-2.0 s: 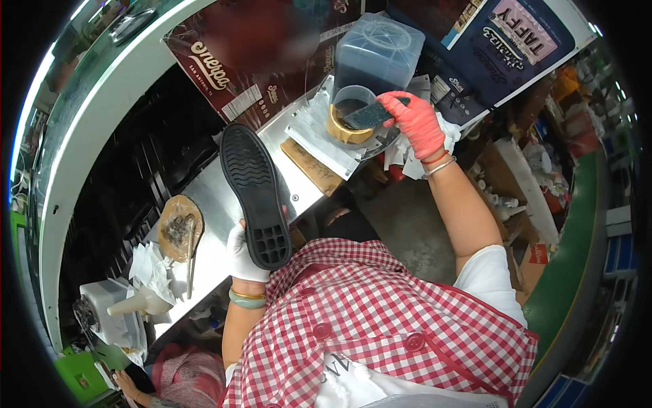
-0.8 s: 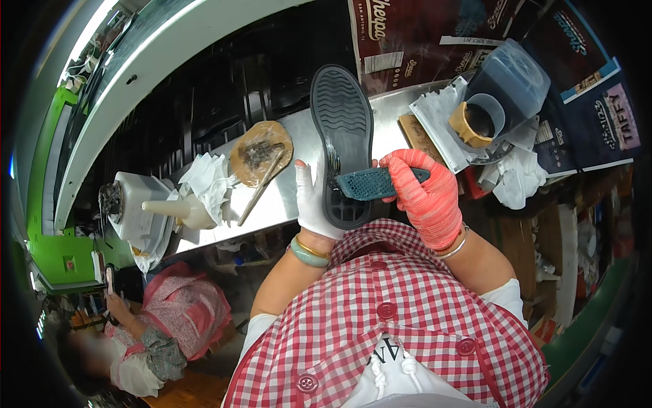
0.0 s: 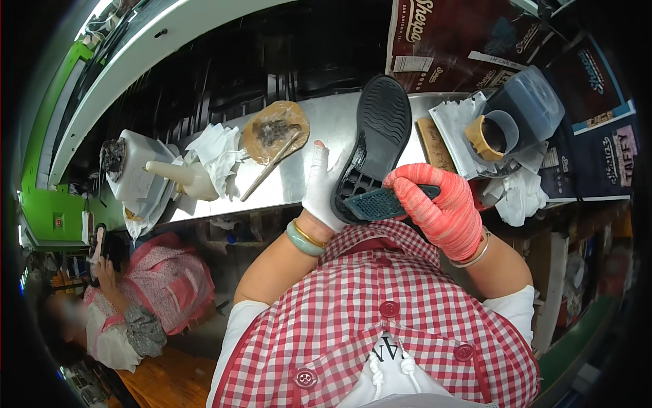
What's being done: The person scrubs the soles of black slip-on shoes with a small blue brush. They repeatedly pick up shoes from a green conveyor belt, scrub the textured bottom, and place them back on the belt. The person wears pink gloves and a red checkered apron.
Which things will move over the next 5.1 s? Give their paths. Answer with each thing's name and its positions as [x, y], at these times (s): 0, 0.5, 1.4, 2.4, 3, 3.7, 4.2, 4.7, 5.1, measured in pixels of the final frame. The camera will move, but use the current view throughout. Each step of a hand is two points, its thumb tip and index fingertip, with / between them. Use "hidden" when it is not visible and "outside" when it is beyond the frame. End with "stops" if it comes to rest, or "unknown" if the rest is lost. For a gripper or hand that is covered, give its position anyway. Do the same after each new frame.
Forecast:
small blue brush: [382, 203] [364, 208] [412, 195] [507, 144] [402, 152] [410, 115] [405, 109] [384, 162] [375, 187]
black shoe sole: [376, 149] [376, 187] [376, 201] [368, 147] [366, 129] [366, 134] [366, 137] [360, 133] [357, 141]
left hand: [313, 143]/[373, 140] [326, 145]/[388, 166] [341, 147]/[380, 179] [328, 159]/[366, 159] [324, 155]/[369, 141] [333, 189]/[374, 157] [331, 195]/[374, 167] [316, 169]/[365, 153] [305, 159]/[358, 151]
right hand: [399, 189]/[390, 182] [362, 189]/[356, 189] [428, 183]/[421, 183] [523, 136]/[516, 137] [432, 137]/[413, 132] [441, 103]/[425, 97] [434, 92]/[417, 92] [410, 144]/[396, 144] [397, 175]/[384, 170]

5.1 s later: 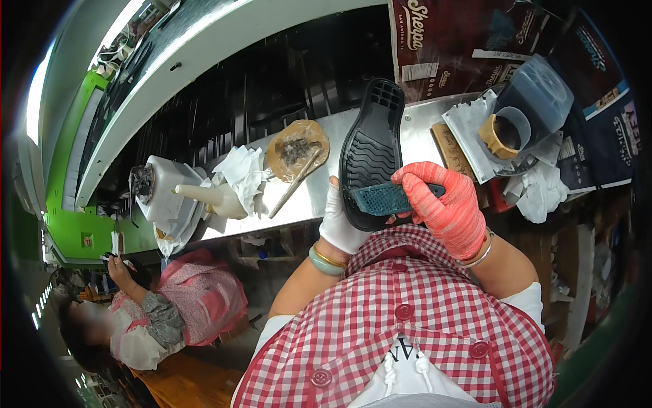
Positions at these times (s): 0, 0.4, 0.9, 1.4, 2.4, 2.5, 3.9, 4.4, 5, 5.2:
small blue brush: [389, 198] [372, 217] [329, 208] [316, 182] [391, 175] [398, 175] [408, 125] [400, 131] [509, 80] [519, 104]
black shoe sole: [372, 154] [375, 165] [355, 197] [341, 191] [345, 188] [346, 187] [277, 240] [302, 227] [265, 170] [299, 124]
left hand: [324, 176]/[374, 164] [324, 179]/[367, 165] [316, 177]/[355, 188] [305, 164]/[328, 179] [300, 157]/[316, 159] [303, 157]/[319, 162] [264, 216]/[268, 157] [277, 209]/[263, 153] [328, 179]/[313, 121] [337, 218]/[327, 137]
right hand: [409, 184]/[397, 181] [390, 202]/[381, 196] [330, 190]/[330, 191] [319, 171]/[320, 176] [398, 158]/[395, 164] [409, 159]/[405, 164] [445, 117]/[430, 112] [436, 122]/[421, 116] [538, 110]/[525, 91] [543, 130]/[536, 112]

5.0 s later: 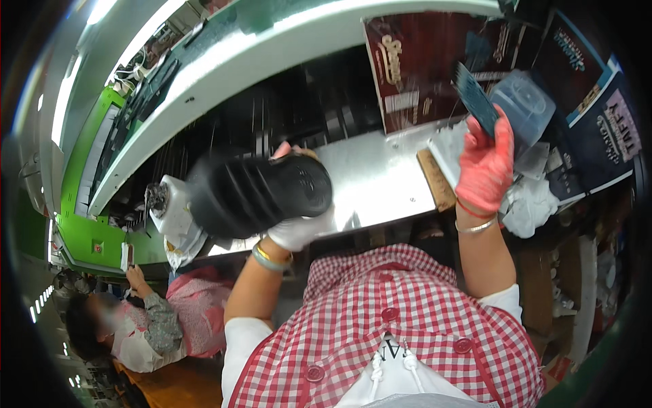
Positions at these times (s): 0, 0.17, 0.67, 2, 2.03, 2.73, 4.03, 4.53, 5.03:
small blue brush: [477, 101] [491, 122] [439, 157] [413, 163] [410, 160] [430, 162] [502, 141] [500, 154] [499, 157]
black shoe sole: [267, 192] [296, 153] [284, 4] [284, 4] [284, 4] [284, 4] [284, 4] [284, 4] hidden
black shoe sole: [158, 87] [158, 87] [158, 87] [155, 69] [151, 70] [367, 189] [370, 169] [380, 181] [374, 185]
left hand: [312, 198]/[303, 150] [313, 226]/[313, 164] [305, 53]/[320, 51] [146, 91]/[139, 97] [150, 90]/[143, 95] [367, 219]/[344, 198] [346, 186]/[367, 170] [355, 191]/[374, 181] [340, 191]/[370, 184]
right hand: [506, 125]/[495, 109] [515, 144]/[510, 128] [452, 179]/[453, 159] [416, 184]/[418, 166] [417, 184]/[419, 166] [440, 185]/[441, 164] [517, 135]/[515, 130] [514, 143]/[512, 141] [519, 147]/[513, 147]

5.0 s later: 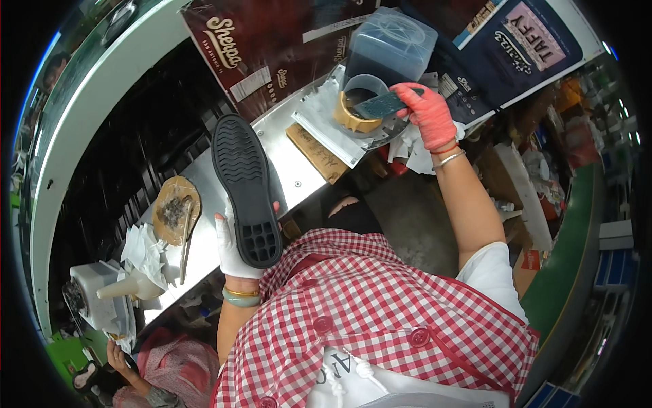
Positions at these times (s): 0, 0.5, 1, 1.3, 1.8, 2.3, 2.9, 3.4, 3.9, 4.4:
small blue brush: [381, 105] [258, 188] [252, 220] [252, 242] [255, 256] [242, 268] [241, 268] [314, 170] [378, 102] [344, 134]
black shoe sole: [248, 191] [237, 193] [231, 190] [227, 190] [244, 193] [268, 218] [281, 243] [243, 205] [244, 223] [246, 186]
left hand: [215, 214]/[245, 190] [196, 227]/[239, 193] [192, 227]/[227, 189] [189, 226]/[224, 186] [195, 221]/[236, 186] [210, 210]/[265, 200] [213, 206]/[272, 210] [198, 223]/[228, 196] [213, 247]/[247, 230] [218, 215]/[253, 191]
right hand: [402, 87]/[395, 88] [273, 161]/[266, 162] [261, 199]/[256, 199] [259, 224]/[254, 221] [260, 238]/[253, 234] [229, 248]/[236, 247] [231, 259]/[234, 253] [343, 135]/[333, 140] [389, 86]/[386, 87] [374, 106]/[361, 114]

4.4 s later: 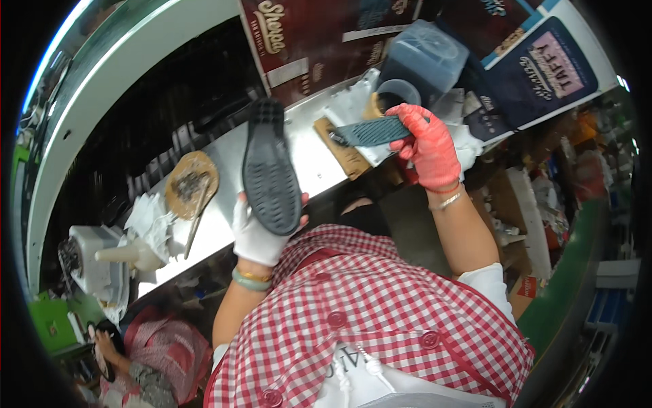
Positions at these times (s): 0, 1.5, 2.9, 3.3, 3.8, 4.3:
small blue brush: [375, 132] [288, 157] [229, 228] [227, 215] [249, 196] [290, 188]
black shoe sole: [271, 168] [269, 167] [246, 222] [239, 210] [245, 203] [248, 203]
left hand: [239, 192]/[277, 174] [241, 221]/[285, 182] [239, 227]/[258, 203] [216, 197]/[240, 199] [211, 190]/[228, 191] [215, 201]/[224, 191]
right hand: [406, 109]/[393, 116] [309, 131]/[298, 136] [224, 210]/[227, 214] [226, 196]/[230, 198] [246, 177]/[250, 182] [296, 166]/[295, 175]

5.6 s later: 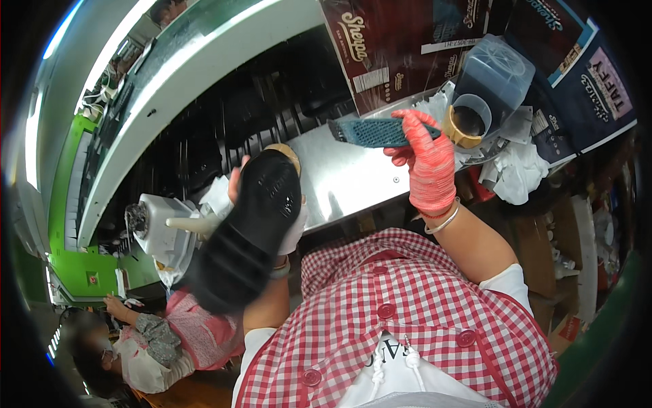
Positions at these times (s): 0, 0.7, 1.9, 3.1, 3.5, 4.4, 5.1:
small blue brush: [377, 133] [359, 151] [349, 238] [380, 147] [368, 143] [373, 149] [400, 150]
black shoe sole: [253, 224] [284, 249] [281, 254] [211, 13] stops
black shoe sole: hidden hidden hidden [122, 111] [122, 111] [118, 114] [321, 183]
left hand: [302, 196]/[253, 166] [264, 257]/[230, 218] [257, 257]/[232, 223] [261, 137]/[264, 125] [133, 114]/[120, 113] [118, 115]/[116, 122] [335, 226]/[296, 202]
right hand: [408, 119]/[394, 117] [390, 131]/[375, 131] [367, 216]/[355, 215] [386, 163]/[388, 146] [372, 165]/[367, 149] [376, 176]/[365, 166] [409, 157]/[405, 141]

